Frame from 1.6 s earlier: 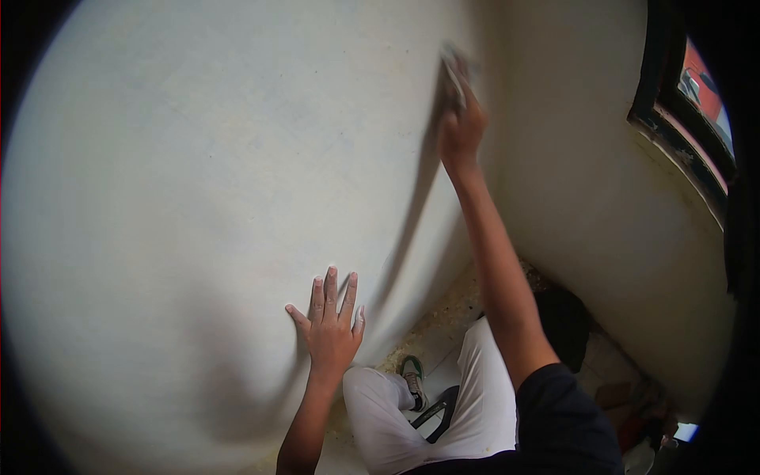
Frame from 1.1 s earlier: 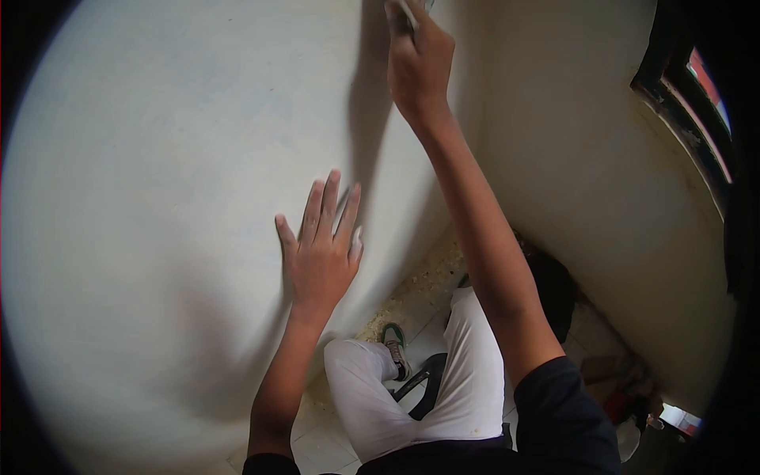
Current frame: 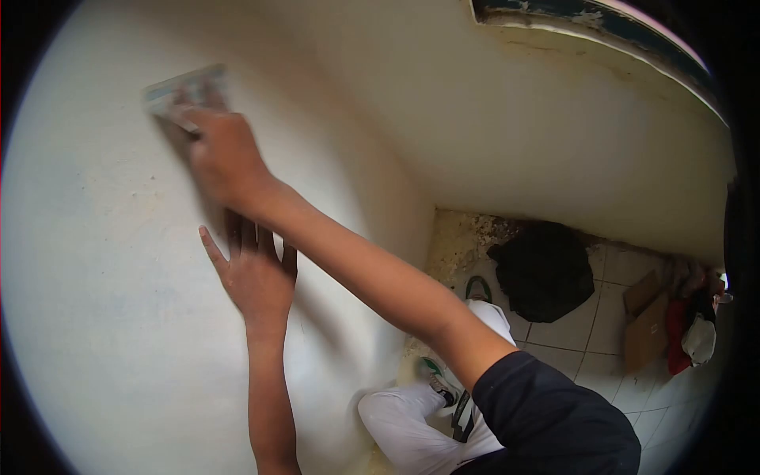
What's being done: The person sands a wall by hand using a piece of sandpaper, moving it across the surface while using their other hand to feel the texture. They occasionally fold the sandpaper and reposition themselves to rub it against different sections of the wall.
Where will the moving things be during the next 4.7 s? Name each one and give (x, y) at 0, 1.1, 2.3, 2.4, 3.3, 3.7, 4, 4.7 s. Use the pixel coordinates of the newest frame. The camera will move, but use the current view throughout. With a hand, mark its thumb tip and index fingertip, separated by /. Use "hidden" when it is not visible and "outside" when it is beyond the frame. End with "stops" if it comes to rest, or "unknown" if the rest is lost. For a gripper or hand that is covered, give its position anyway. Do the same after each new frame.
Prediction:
folded pale grey sandpaper: (186, 95) (359, 194) (362, 269) (301, 282) (234, 423) (363, 398) (376, 396) (346, 378)
left hand: (282, 237)/(262, 203) (303, 253)/(288, 209) (298, 386)/(272, 367) (288, 403)/(261, 388) (255, 459)/(233, 458) (265, 461)/(238, 459) (321, 448)/(291, 444) (324, 426)/(337, 407)
right hand: (204, 140)/(177, 111) (352, 202)/(353, 187) (357, 275)/(360, 268) (298, 299)/(301, 277) (254, 425)/(231, 432) (363, 399)/(361, 393) (374, 394)/(372, 386) (346, 377)/(343, 373)

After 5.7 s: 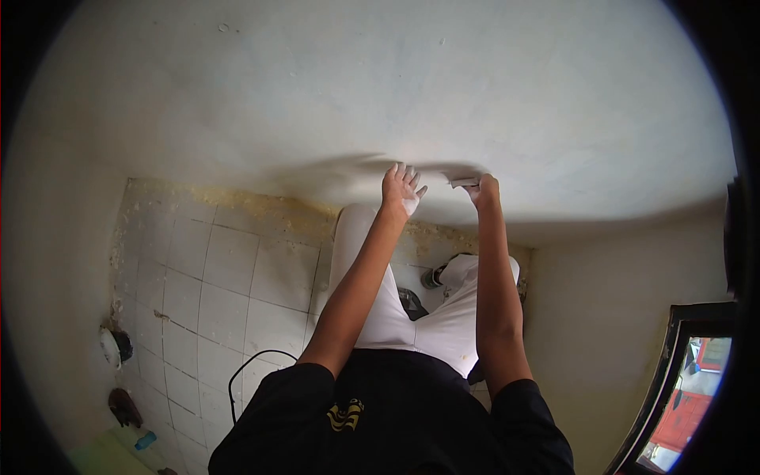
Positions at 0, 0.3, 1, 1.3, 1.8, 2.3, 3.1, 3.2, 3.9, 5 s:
folded pale grey sandpaper: (468, 182) (470, 189) (458, 204) (469, 195) (478, 189) (466, 208) (399, 202) (390, 204) (400, 192) (402, 178)
left hand: (394, 163)/(404, 163) (381, 162)/(390, 158) (416, 189)/(423, 189) (423, 195)/(431, 196) (432, 187)/(439, 188) (439, 183)/(459, 189) (394, 205)/(391, 196) (386, 208)/(382, 199) (393, 184)/(394, 180) (389, 172)/(390, 168)
right hand: (477, 176)/(472, 169) (478, 184)/(475, 176) (467, 198)/(464, 192) (477, 193)/(473, 187) (485, 185)/(481, 177) (483, 217)/(475, 197) (407, 200)/(401, 191) (400, 204)/(395, 195) (432, 204)/(430, 201) (434, 205)/(433, 200)

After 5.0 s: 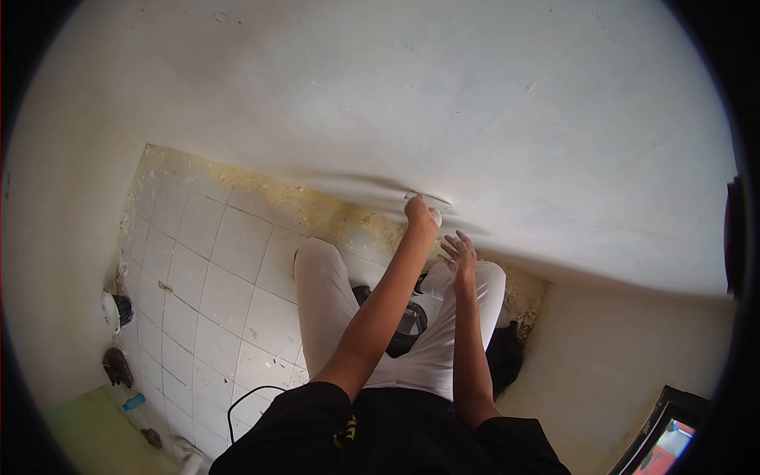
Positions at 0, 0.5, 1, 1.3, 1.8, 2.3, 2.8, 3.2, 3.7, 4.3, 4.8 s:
folded pale grey sandpaper: (427, 202) (426, 205) (425, 204) (434, 207) (430, 205) (435, 207) (423, 206) (426, 198) (422, 205) (392, 184) (375, 181)
left hand: (414, 193)/(417, 187) (412, 196)/(415, 192) (413, 194)/(417, 193) (420, 196)/(424, 192) (419, 197)/(420, 192) (423, 196)/(425, 192) (413, 194)/(412, 188) (413, 190)/(415, 184) (411, 199)/(413, 194) (377, 177)/(379, 172) (360, 176)/(367, 168)
right hand: (457, 241)/(457, 231) (455, 239)/(455, 231) (454, 238)/(453, 230) (457, 241)/(455, 232) (463, 244)/(461, 234) (467, 242)/(463, 231) (475, 243)/(469, 229) (468, 252)/(463, 238) (472, 240)/(467, 230) (471, 235)/(461, 224) (417, 207)/(403, 190)

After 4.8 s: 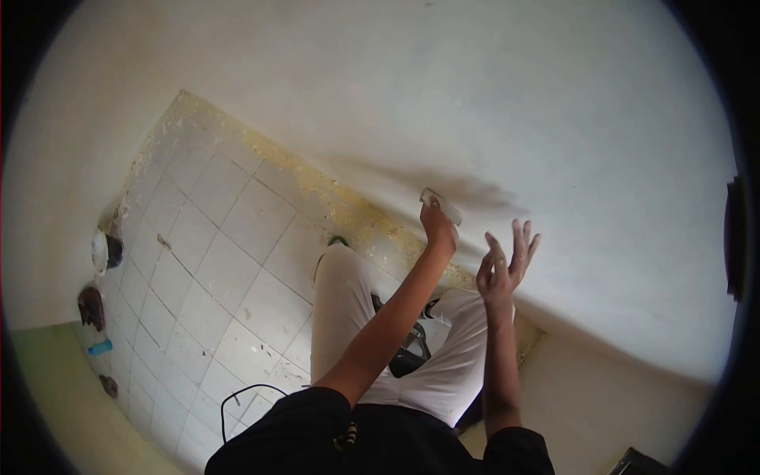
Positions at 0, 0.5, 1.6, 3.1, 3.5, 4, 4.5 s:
folded pale grey sandpaper: (441, 205) (427, 200) (397, 200) (417, 203) (450, 116) (470, 151) (426, 213)
left hand: (429, 196)/(435, 190) (419, 195)/(427, 194) (384, 194)/(396, 190) (402, 195)/(411, 191) (439, 105)/(449, 85) (487, 195)/(496, 162) (424, 216)/(434, 215)
right hand: (496, 249)/(491, 232) (502, 214)/(491, 193) (504, 214)/(493, 193) (549, 228)/(536, 205) stops

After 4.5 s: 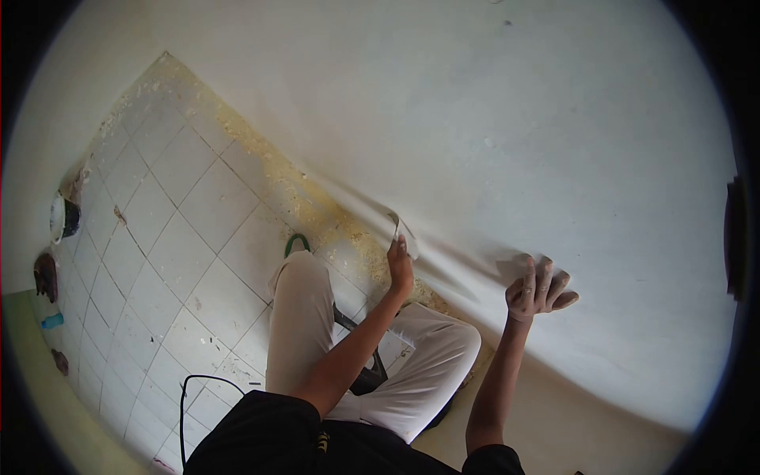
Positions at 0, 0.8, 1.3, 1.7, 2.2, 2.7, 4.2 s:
folded pale grey sandpaper: (403, 233) (372, 208) (375, 207) (394, 218) (416, 226) (408, 219) (404, 224)
left hand: (400, 236)/(410, 235) (366, 202)/(377, 198) (370, 203)/(378, 199) (390, 217)/(397, 212) (418, 228)/(416, 220) (406, 218)/(402, 210) (398, 216)/(408, 213)
right hand: (534, 277)/(529, 255) (513, 264)/(522, 240) (504, 262)/(525, 239) (507, 261)/(524, 239) unknown

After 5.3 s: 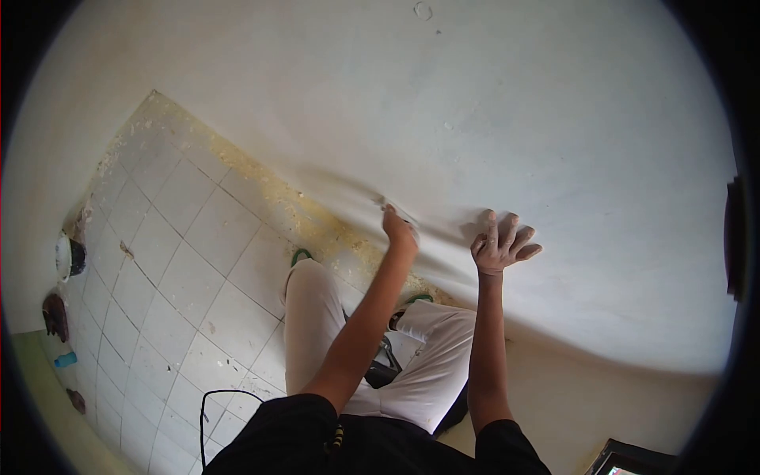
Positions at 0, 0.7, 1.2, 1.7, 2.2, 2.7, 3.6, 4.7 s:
folded pale grey sandpaper: (398, 214) (372, 217) (385, 220) (468, 244) (502, 297) (499, 308) (510, 318) (518, 322)
left hand: (388, 202)/(397, 198) (362, 208)/(369, 205) (382, 206)/(390, 203) (449, 232)/(459, 225) (502, 292)/(493, 253) (489, 265)/(517, 253) (500, 264)/(535, 263) (686, 235)/(721, 234)
right hand: (493, 232)/(490, 211) (487, 235)/(485, 213) (483, 232)/(483, 211) (528, 298)/(557, 286) (511, 304)/(505, 285) (507, 316)/(501, 302) (517, 327)/(513, 311) (524, 332)/(520, 316)

